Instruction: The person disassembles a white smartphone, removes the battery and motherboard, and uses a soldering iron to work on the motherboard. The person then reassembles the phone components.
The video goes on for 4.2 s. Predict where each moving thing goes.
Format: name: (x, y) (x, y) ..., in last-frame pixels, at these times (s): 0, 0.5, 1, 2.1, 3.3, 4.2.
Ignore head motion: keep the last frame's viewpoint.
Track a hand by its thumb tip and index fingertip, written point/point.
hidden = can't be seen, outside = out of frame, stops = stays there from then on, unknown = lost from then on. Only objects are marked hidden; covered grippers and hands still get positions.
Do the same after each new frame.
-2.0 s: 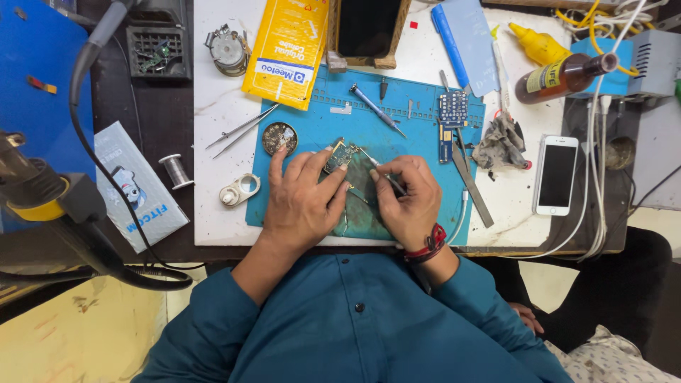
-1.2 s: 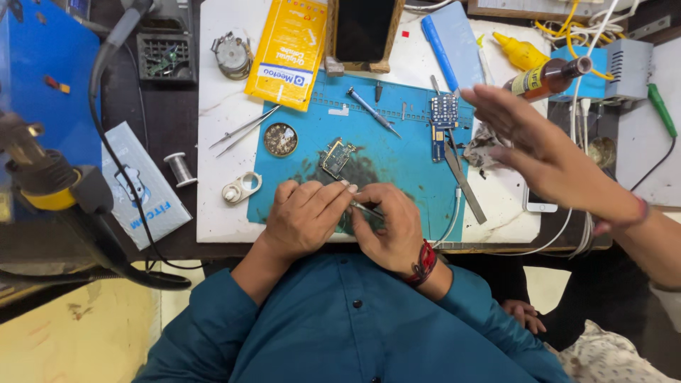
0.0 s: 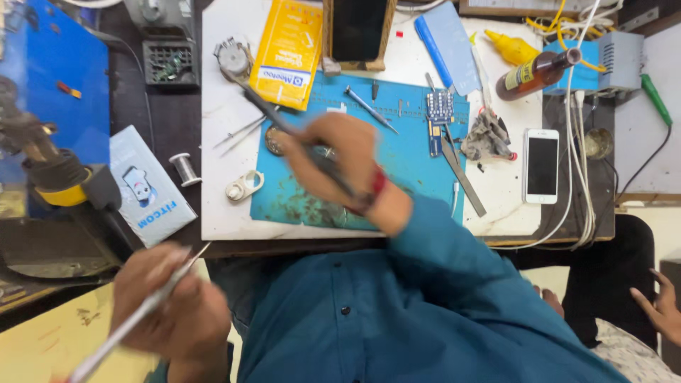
red-capped precision screwdriver: (138, 315) (301, 151) (308, 159) (314, 161) stops
gray-handled soldering iron: (293, 133) (410, 173) (393, 192) (387, 193) stops
left hand: (196, 263)/(177, 257) (327, 153)/(320, 144) (330, 156)/(323, 149) (333, 160)/(325, 152) stops
right hand: (288, 139)/(304, 136) (416, 188)/(418, 173) (371, 174)/(378, 168) (365, 177)/(373, 174) stops

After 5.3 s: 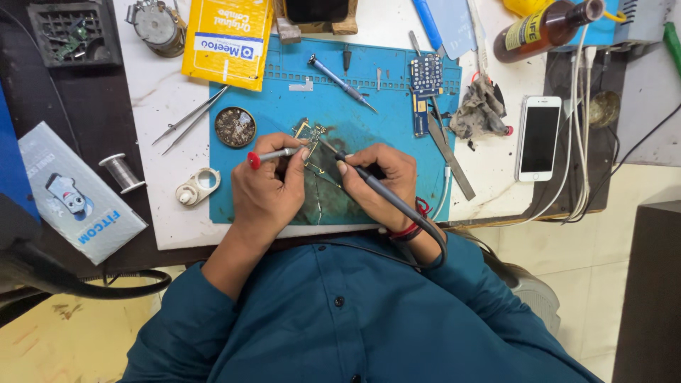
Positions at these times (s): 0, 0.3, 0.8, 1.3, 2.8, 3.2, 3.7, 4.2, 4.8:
red-capped precision screwdriver: (279, 154) (263, 157) (280, 171) (269, 171) (272, 158) (259, 137) (266, 134) stops
gray-handled soldering iron: (369, 180) (387, 173) (326, 126) (311, 150) (406, 152) (371, 168) (366, 168) stops
left hand: (304, 150)/(297, 146) (293, 152)/(296, 152) (321, 183)/(309, 186) (318, 188)/(288, 203) (285, 178)/(298, 188) (287, 139)/(285, 129) (291, 132)/(286, 123) stops
right hand: (344, 165)/(352, 162) (355, 154)/(361, 140) (330, 166)/(322, 106) (521, 114)/(527, 97) (387, 140)/(399, 126) (351, 156)/(356, 145) (344, 155)/(351, 150) stops

